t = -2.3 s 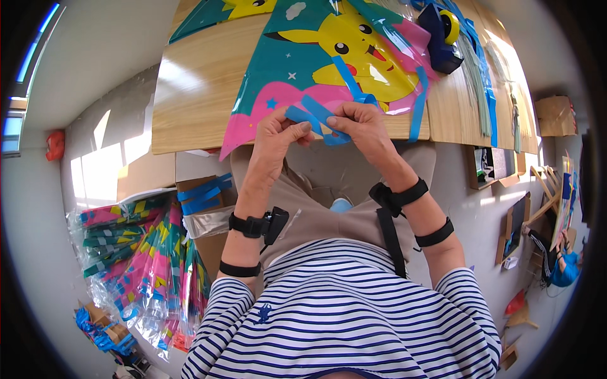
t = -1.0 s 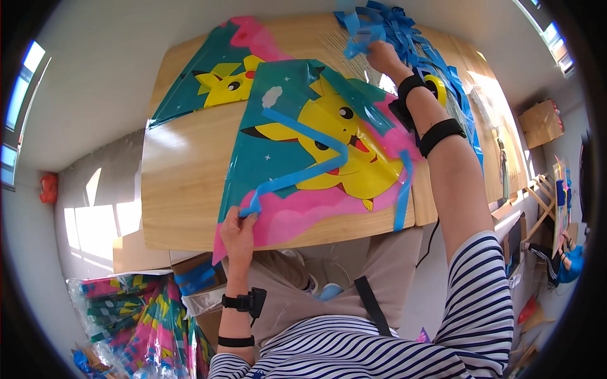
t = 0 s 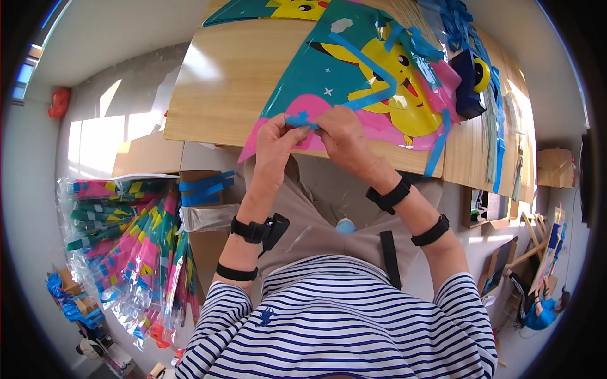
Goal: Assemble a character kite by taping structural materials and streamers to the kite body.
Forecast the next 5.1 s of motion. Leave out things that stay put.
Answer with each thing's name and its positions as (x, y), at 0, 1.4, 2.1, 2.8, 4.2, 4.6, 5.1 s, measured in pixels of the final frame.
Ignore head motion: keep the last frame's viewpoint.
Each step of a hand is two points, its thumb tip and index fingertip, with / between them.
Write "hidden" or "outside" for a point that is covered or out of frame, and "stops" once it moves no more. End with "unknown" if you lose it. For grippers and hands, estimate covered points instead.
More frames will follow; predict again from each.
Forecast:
narrow blue streamer: (375, 98) (270, 207) (131, 209) (263, 162) (263, 138) (265, 129) (265, 129)
left hand: (307, 127)/(304, 125) (260, 195)/(277, 187) (54, 222)/(57, 214) (267, 156)/(261, 156) (254, 152)/(251, 143) (267, 155)/(265, 137) (271, 159)/(266, 136)
right hand: (324, 132)/(318, 121) (269, 207)/(275, 221) (290, 176)/(284, 179) (276, 145)/(281, 144) (273, 128)/(279, 128) (273, 127)/(278, 127) (273, 116)/(281, 116)

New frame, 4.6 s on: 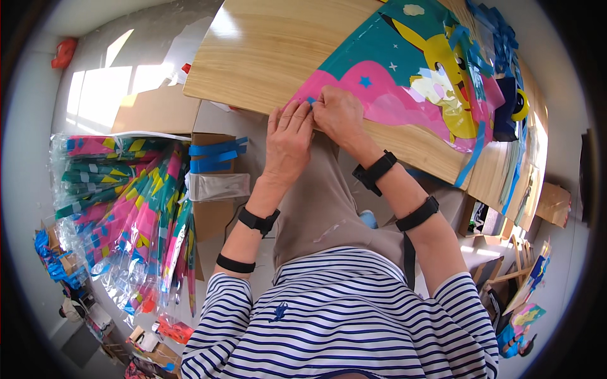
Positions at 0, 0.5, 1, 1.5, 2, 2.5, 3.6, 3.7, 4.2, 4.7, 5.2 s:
narrow blue streamer: (311, 101) (312, 103) (310, 102) (309, 102) (309, 102) (309, 103) (308, 103) (308, 102) (297, 101) stops
left hand: (308, 131)/(312, 111) (312, 136)/(312, 110) (312, 137)/(312, 110) (309, 142)/(312, 115) (309, 142)/(312, 113) (310, 142)/(313, 113) (307, 140)/(308, 113) (307, 140)/(309, 112) (292, 141)/(297, 113) stops
right hand: (319, 102)/(324, 103) (322, 89)/(330, 91) (318, 99)/(327, 97) (316, 101)/(325, 98) (315, 101)/(325, 99) (314, 100)/(325, 98) (344, 84)/(346, 86) (404, 91)/(406, 92) (513, 127)/(511, 128) stops

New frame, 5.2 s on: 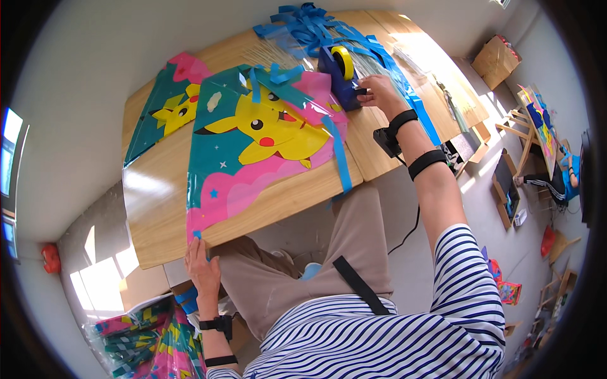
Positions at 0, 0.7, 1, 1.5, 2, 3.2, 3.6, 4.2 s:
right hand: (359, 80)/(359, 81) (357, 80)/(358, 81) (363, 80)/(363, 83) (363, 91)/(362, 90) (364, 99)/(361, 98) (372, 104)/(372, 106) (326, 101)/(326, 101) (205, 220)/(204, 216)

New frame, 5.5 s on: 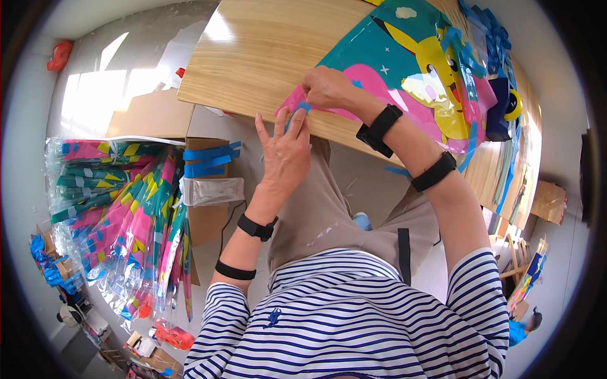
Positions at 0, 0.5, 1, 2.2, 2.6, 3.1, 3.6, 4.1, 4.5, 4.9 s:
Pikachu kite sheet: (413, 78) (413, 78) (413, 78) (413, 78) (413, 78) (415, 71) (378, 61) (378, 62) (390, 59) (408, 66)
narrow blue streamer: (302, 110) (301, 110) (302, 109) (291, 115) (286, 110) (274, 109) (240, 123) (204, 83) (222, 71) (241, 81)
narrow blue streamer: (462, 49) (462, 49) (462, 49) (462, 49) (462, 49) (462, 49) (439, 48) (438, 49) (440, 52) (445, 53)
left hand: (305, 145)/(304, 117) (306, 145)/(305, 118) (306, 144)/(304, 118) (289, 145)/(291, 123) (295, 129)/(289, 102) (333, 126)/(322, 90) (275, 64)/(259, 35) (308, 80)/(299, 42) (312, 61)/(308, 27) (335, 98)/(333, 69)
right hand: (311, 97)/(312, 95) (309, 98)/(318, 91) (318, 87)/(330, 81) (293, 105)/(312, 98) (315, 98)/(319, 106) (499, 357)/(499, 357) (500, 358)/(511, 348) (501, 203)/(494, 161) (408, 139)/(427, 120) (442, 145)/(453, 137)

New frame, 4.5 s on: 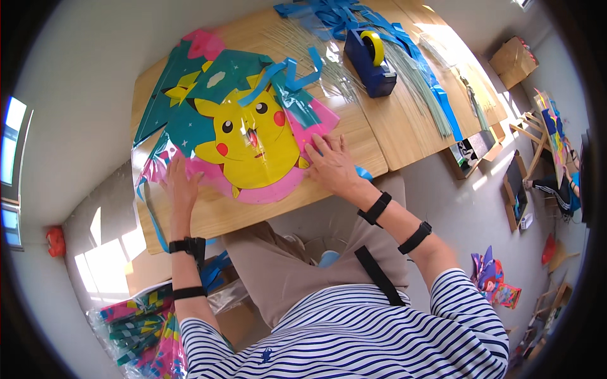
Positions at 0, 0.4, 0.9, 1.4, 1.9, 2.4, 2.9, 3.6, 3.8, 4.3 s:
wide blue streamer: hidden hidden hidden hidden hidden hidden hidden (449, 108) (451, 103) (467, 39)
wide blue streamer: hidden hidden hidden hidden hidden hidden hidden (456, 94) (457, 91) (473, 30)
left hand: (205, 177)/(186, 156) (230, 194)/(215, 174) (259, 231)/(251, 218) (269, 231)/(262, 219) (268, 233)/(264, 220) stops
right hand: (309, 173)/(309, 145) (337, 151)/(341, 135) (451, 137)/(460, 138) (453, 131)/(455, 132) (458, 123)/(456, 126) (459, 122)/(456, 126) (463, 122)/(461, 125) (463, 114)/(465, 124) (467, 110)/(465, 115) (512, 40)/(506, 35)

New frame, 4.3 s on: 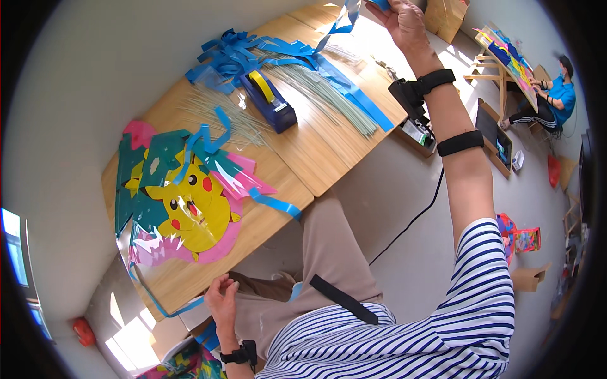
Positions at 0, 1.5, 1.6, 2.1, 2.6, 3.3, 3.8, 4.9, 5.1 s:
wide blue streamer: (341, 27) (193, 287) (193, 285) (196, 270) (299, 199) (296, 237) (274, 236) (211, 275) (226, 284)
wide blue streamer: (349, 11) (133, 317) (134, 318) (162, 322) (110, 291) (139, 182) (144, 208) stops
left hand: (234, 285)/(227, 277) (102, 274)/(107, 269) (102, 275)/(107, 269) (134, 296)/(139, 291) (91, 270)/(97, 265) (148, 192)/(144, 194) (230, 285)/(229, 272) (185, 291)/(192, 283) (160, 288)/(167, 281)
right hand: outside (238, 288)/(240, 281) (244, 289)/(247, 284) (249, 235)/(248, 224) (311, 173)/(318, 177) (326, 218)/(335, 225) (245, 267)/(239, 266) (260, 300)/(251, 303) (306, 272)/(300, 276)

